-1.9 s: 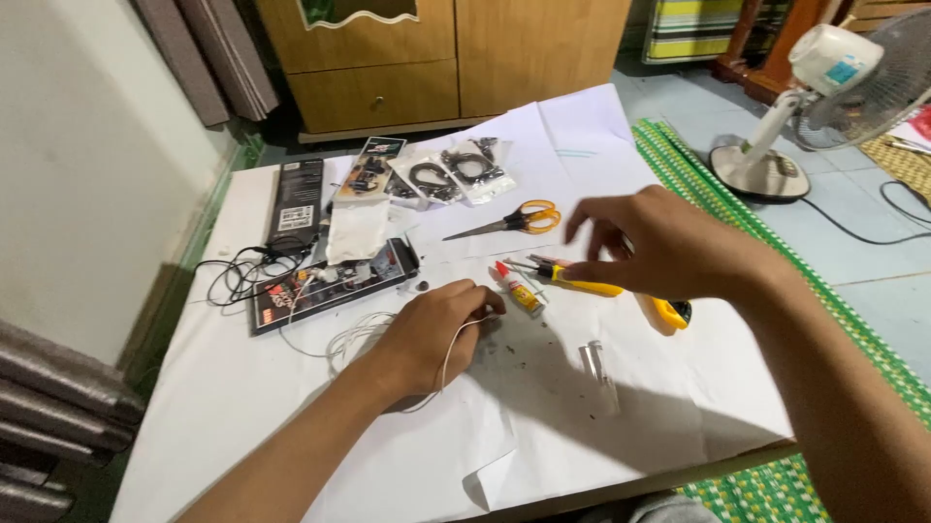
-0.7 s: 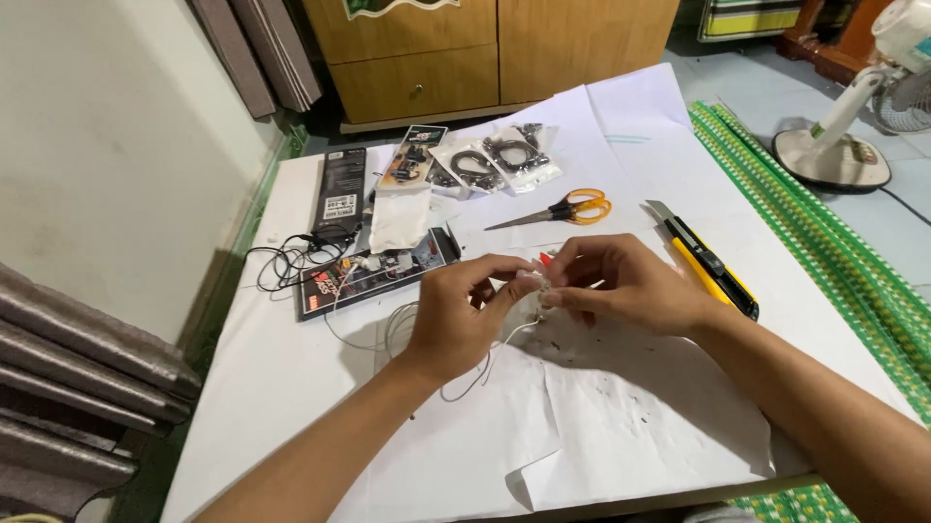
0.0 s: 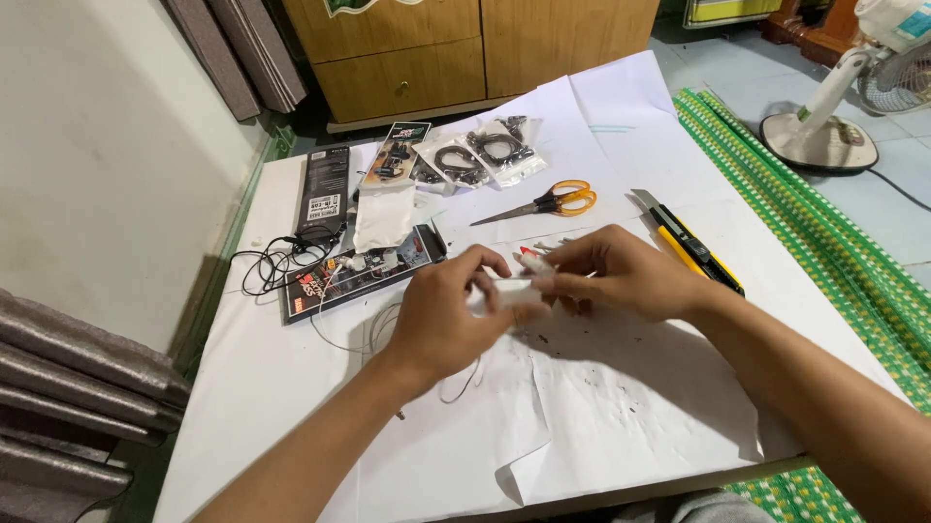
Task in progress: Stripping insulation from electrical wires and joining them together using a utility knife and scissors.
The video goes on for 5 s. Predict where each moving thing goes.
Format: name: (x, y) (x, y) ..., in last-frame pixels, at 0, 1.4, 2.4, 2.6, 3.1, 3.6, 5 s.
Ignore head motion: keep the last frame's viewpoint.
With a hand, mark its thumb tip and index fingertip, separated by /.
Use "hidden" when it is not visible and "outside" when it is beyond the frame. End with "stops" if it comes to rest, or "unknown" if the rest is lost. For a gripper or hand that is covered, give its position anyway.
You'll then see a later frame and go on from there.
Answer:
white wired earphones: (451, 334) (450, 322) (434, 335) (429, 335) (424, 335) (421, 337) (415, 336)
clear plastic syringe: (537, 266) (584, 252) (613, 275) (607, 274) hidden hidden hidden
left hand: (539, 312)/(502, 284) (463, 290)/(513, 233) (538, 320)/(545, 296) (537, 324)/(544, 298) (537, 323)/(544, 300) (538, 310)/(540, 286) (540, 314)/(543, 289)
right hand: (546, 291)/(524, 280) (597, 224)/(558, 241) (630, 211)/(574, 281) (612, 256)/(570, 284) (570, 265)/(560, 274) (577, 216)/(548, 255) (567, 273)/(533, 272)

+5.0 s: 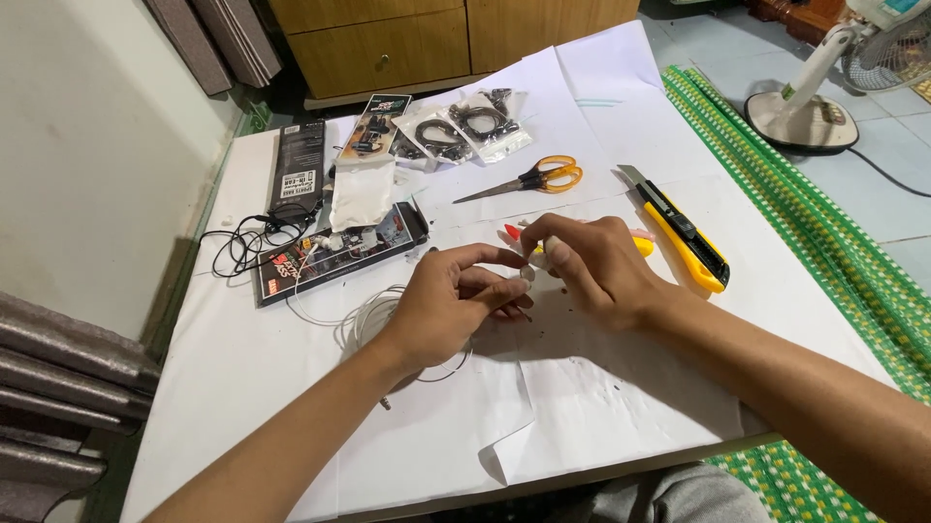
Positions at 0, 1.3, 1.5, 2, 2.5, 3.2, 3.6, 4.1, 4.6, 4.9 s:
clear plastic syringe: hidden (532, 229) (544, 234) (555, 214) (552, 217) hidden hidden hidden hidden hidden
left hand: (525, 292)/(528, 267) (504, 265)/(518, 254) (506, 268)/(520, 259) (506, 268)/(519, 260) (505, 265)/(517, 256) (503, 268)/(515, 257) (504, 268)/(517, 258) (509, 283)/(522, 259) (513, 284)/(520, 249) (508, 284)/(518, 248)
right hand: (553, 248)/(518, 249) (544, 221)/(517, 221) (549, 220)/(528, 225) (546, 217)/(527, 211) (546, 222)/(526, 209) (557, 213)/(533, 208) (547, 227)/(522, 218) (546, 229)/(520, 221) (541, 232)/(519, 234) (542, 218)/(518, 226)

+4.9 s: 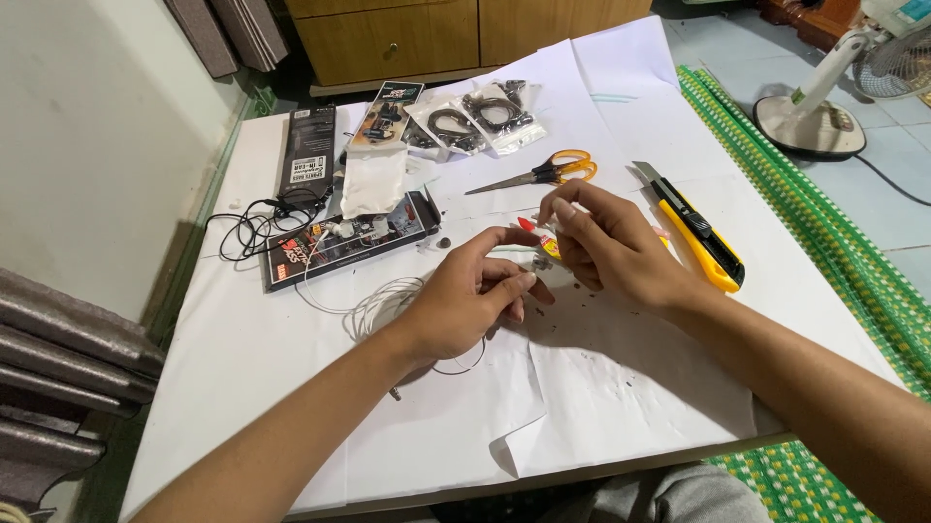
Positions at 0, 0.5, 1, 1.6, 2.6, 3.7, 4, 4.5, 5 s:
clear plastic syringe: hidden hidden (562, 213) (569, 209) (592, 178) (590, 209) (594, 208) (580, 212) (562, 219)
left hand: (526, 279)/(536, 243) (526, 279)/(534, 244) (525, 276)/(533, 243) (522, 279)/(535, 244) (527, 276)/(542, 251) (533, 262)/(530, 262) (534, 270)/(536, 257) stops
right hand: (563, 213)/(537, 220) (557, 228)/(540, 232) (566, 216)/(543, 202) (577, 216)/(555, 197) (598, 184)/(584, 160) (602, 197)/(609, 170) (604, 211)/(596, 191) (605, 225)/(599, 173) (562, 221)/(525, 203)

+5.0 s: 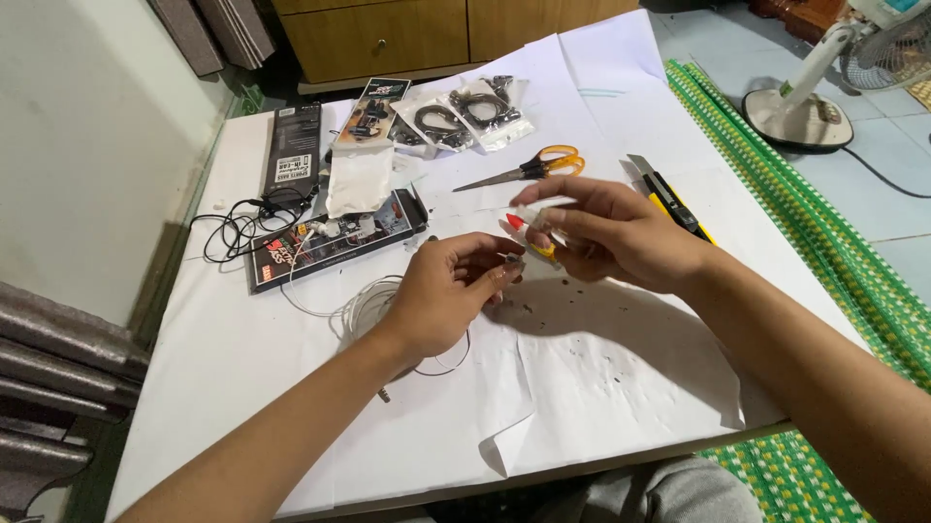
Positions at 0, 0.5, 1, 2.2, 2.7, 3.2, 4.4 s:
clear plastic syringe: (547, 215) (556, 242) (547, 249) (578, 185) (568, 211) (573, 201) (599, 179)
left hand: (518, 271)/(522, 251) (498, 248)/(519, 244) (524, 252)/(519, 266) (480, 249)/(513, 236) (503, 265)/(510, 229) (502, 264)/(511, 231) (507, 249)/(511, 248)
right hand: (547, 218)/(510, 200) (564, 223)/(528, 243) (545, 230)/(509, 250) (575, 198)/(563, 159) (567, 222)/(547, 187) (571, 212)/(551, 177) (599, 188)/(590, 162)

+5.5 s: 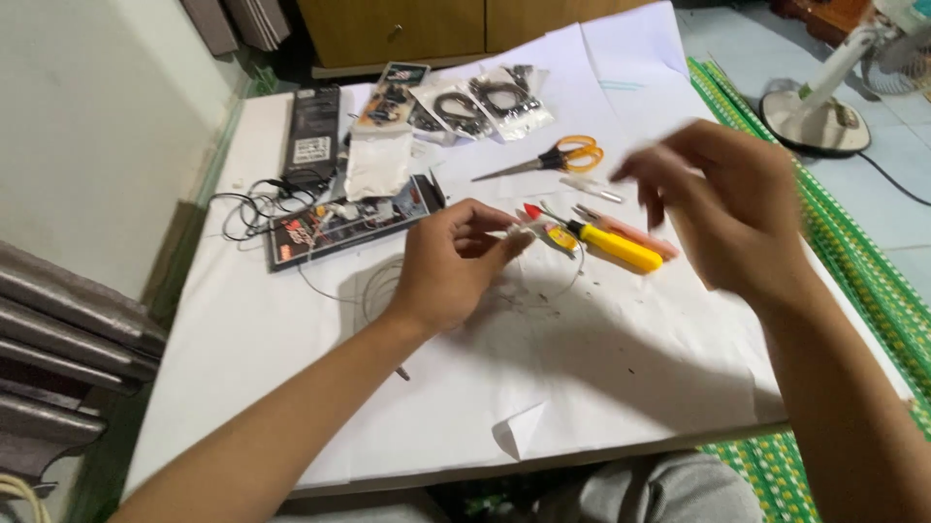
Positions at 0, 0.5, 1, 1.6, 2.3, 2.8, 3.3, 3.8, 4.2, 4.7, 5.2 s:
white wired earphones: (407, 291) (399, 285) (400, 288) (399, 285) (463, 284) (457, 285) (455, 287) (430, 286) (455, 289) (454, 270) (458, 272)
small earbud cap: hidden hidden hidden hidden hidden (557, 177) (545, 188) (532, 199) (535, 194) (546, 165) (502, 220)
left hand: (529, 234)/(514, 228) (523, 242)/(511, 219) (522, 244)/(510, 223) (512, 278)/(518, 254) (503, 268)/(510, 246) (502, 267)/(509, 244) (504, 265)/(508, 244) (486, 208)/(490, 201) (499, 224)/(506, 236) (484, 210)/(480, 200) (505, 232)/(505, 210)

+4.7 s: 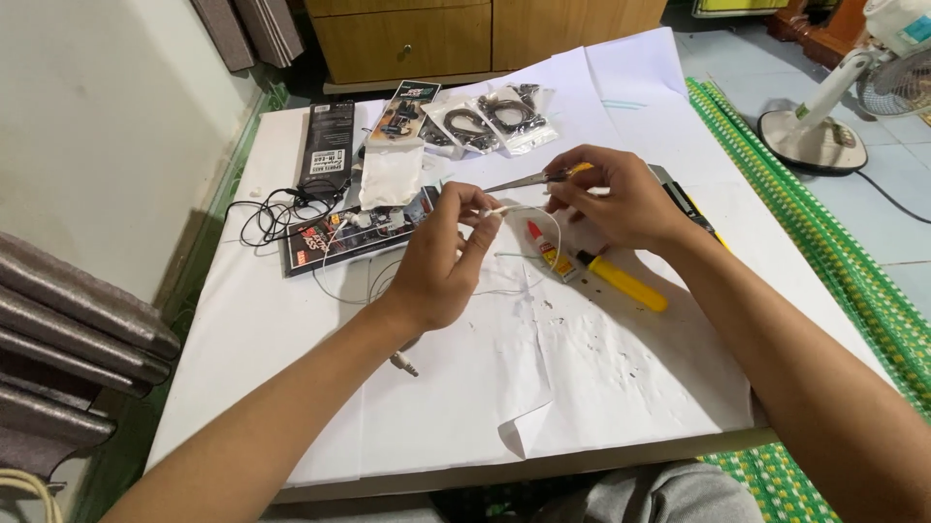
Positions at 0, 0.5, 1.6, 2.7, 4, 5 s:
small earbud cap: (553, 179) (510, 230) (510, 225) (511, 229) (522, 217) (515, 225)
left hand: (495, 220)/(491, 211) (514, 241)/(514, 221) (506, 244)/(505, 218) (506, 252)/(506, 226) stops
right hand: (559, 193)/(548, 177) (520, 235)/(516, 233) (519, 230)/(519, 243) (517, 233)/(521, 247) (530, 217)/(523, 232) (525, 227)/(519, 245)

